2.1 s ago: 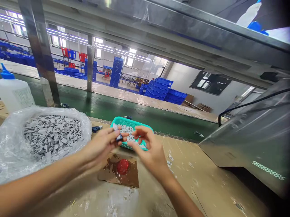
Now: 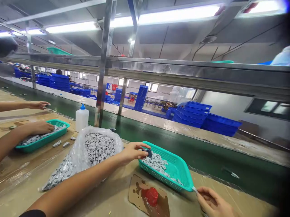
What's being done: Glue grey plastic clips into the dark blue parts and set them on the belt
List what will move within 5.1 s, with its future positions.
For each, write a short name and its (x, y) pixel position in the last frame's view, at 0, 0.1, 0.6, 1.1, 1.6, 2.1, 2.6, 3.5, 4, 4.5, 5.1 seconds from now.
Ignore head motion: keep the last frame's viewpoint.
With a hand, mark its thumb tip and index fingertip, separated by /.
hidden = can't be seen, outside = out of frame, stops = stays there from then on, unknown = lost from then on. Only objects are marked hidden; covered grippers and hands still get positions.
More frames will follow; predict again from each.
dark blue part with grey tip: (147, 153) (145, 150) (143, 156) (145, 158) (143, 160) (151, 165) (154, 168) (147, 164) (153, 164) (154, 158) (169, 179)
small grey plastic clip: hidden (188, 187) (153, 189) (151, 188) (153, 187) (163, 161) (161, 166) (157, 166) (155, 167) (155, 164) (168, 186)
left hand: (150, 153)/(149, 147) (149, 152)/(149, 147) (146, 151)/(145, 152) (147, 155)/(147, 155) (147, 166)/(147, 157) (154, 161)/(151, 160) (156, 168)/(149, 166) (156, 166)/(149, 168) (161, 171)/(163, 163) (161, 166)/(163, 159) (176, 191)/(185, 191)

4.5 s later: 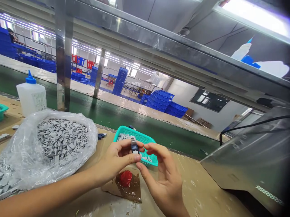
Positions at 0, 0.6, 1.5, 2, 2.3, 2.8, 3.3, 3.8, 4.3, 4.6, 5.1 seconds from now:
dark blue part with grey tip: (135, 146) (158, 174) (144, 155) (145, 153) (149, 154) (144, 160) (145, 152) (149, 152) (136, 154) (124, 130) (107, 123)
dark blue part with grey tip: (132, 127) (132, 127) (132, 127) (132, 127) (132, 127) (132, 127) (132, 127) (107, 115) (105, 134) (103, 147) (103, 147)
small grey plastic clip: (135, 153) (154, 186) (140, 159) (141, 158) (143, 158) (144, 163) (145, 153) (148, 151) (133, 155) hidden hidden
left hand: (143, 154)/(145, 145) (165, 192)/(173, 188) (145, 151)/(151, 165) (142, 159)/(145, 153) (139, 157)/(147, 145) (141, 161)/(151, 150) (123, 131)/(129, 120) (105, 119)/(106, 118) (129, 148)/(136, 141) (128, 132)/(127, 131) (110, 120)/(111, 115)
right hand: (141, 162)/(147, 147) (151, 196)/(154, 155) (140, 167)/(136, 141) (144, 155)/(145, 145) (144, 158)/(147, 151) (144, 159)/(133, 159) (145, 150)/(134, 153) (150, 151)/(140, 144) (137, 157)/(138, 136) (143, 138)/(138, 131) (142, 141)/(140, 143)

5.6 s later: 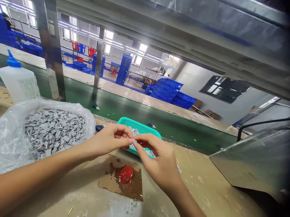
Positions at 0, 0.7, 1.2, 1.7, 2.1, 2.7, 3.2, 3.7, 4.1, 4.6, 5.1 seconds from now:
dark blue part with grey tip: hidden hidden (103, 143) (108, 135) (107, 117) (123, 136) (132, 148) (136, 160) (134, 154) (110, 105) (111, 112)
small grey plastic clip: (133, 141) (131, 165) (128, 168) (128, 169) (127, 170) (142, 158) (153, 158) (145, 160) hidden hidden hidden
left hand: (134, 141)/(133, 142) (109, 138)/(117, 136) (96, 141)/(103, 143) (108, 135)/(113, 137) (109, 116)/(112, 113) (128, 135)/(132, 135) (136, 151)/(141, 143) (140, 169)/(137, 163) (141, 149)/(144, 148) (111, 104)/(113, 100) unknown
right hand: (136, 142)/(133, 142) (139, 166)/(133, 169) (136, 168)/(129, 172) (137, 168)/(128, 172) (137, 169)/(128, 173) (147, 161)/(143, 161) (156, 162)/(154, 157) (152, 164)/(147, 161) (145, 164)/(138, 152) (146, 140)/(141, 137) (150, 143)/(142, 141)

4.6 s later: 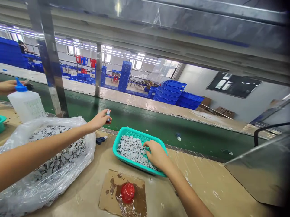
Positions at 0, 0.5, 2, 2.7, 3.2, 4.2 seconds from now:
dark blue part with grey tip: (108, 117) (110, 123) stops
dark blue part with grey tip: hidden hidden (105, 166) (106, 163) (112, 170) (119, 198)
small grey plastic clip: hidden hidden (156, 198) (143, 208) (145, 203) (140, 198)
right hand: (147, 151)/(142, 147) (152, 154)/(144, 151) (160, 198)/(156, 197) (149, 208)/(142, 208) (150, 205)/(144, 204) (143, 200)/(140, 200)

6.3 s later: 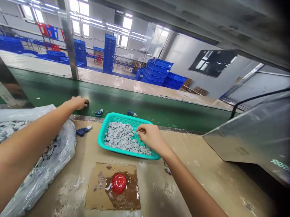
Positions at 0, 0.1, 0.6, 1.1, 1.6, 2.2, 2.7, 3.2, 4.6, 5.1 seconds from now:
dark blue part with grey tip: hidden hidden hidden hidden hidden (109, 188) (113, 176) (118, 205) (82, 125) (49, 135)
small grey plastic clip: hidden hidden (126, 186) (126, 188) (138, 189) (133, 197) (132, 197) (133, 206) hidden hidden
right hand: (141, 131)/(137, 133) (143, 132)/(141, 133) (127, 186)/(123, 187) (134, 183)/(121, 196) (144, 195)/(138, 201) (142, 200)/(135, 205) (142, 200)/(134, 205) (143, 206)/(135, 216) (124, 151)/(128, 117) unknown

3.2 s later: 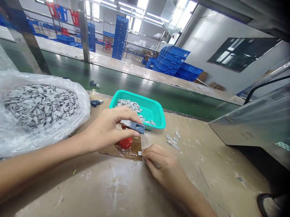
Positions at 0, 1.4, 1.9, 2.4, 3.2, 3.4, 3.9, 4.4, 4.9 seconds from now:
dark blue part with grey tip: (135, 127) (110, 67) (87, 71) (63, 75) stops
dark blue part with grey tip: (94, 84) (94, 84) (94, 84) (104, 102) (123, 138) (121, 136) (127, 145) (124, 172) (134, 134)
small grey plastic clip: hidden hidden hidden hidden (143, 137) (141, 141) (149, 154) (158, 152) (141, 153)
left hand: (140, 131)/(144, 125) (119, 76)/(126, 70) (99, 74)/(98, 69) (83, 60)/(81, 60) (145, 139)/(147, 135) (143, 142)/(140, 141) (152, 154)/(143, 152) (150, 153)/(154, 156) (135, 135)/(142, 109)
right hand: (149, 153)/(142, 159) (141, 95)/(147, 70) unknown

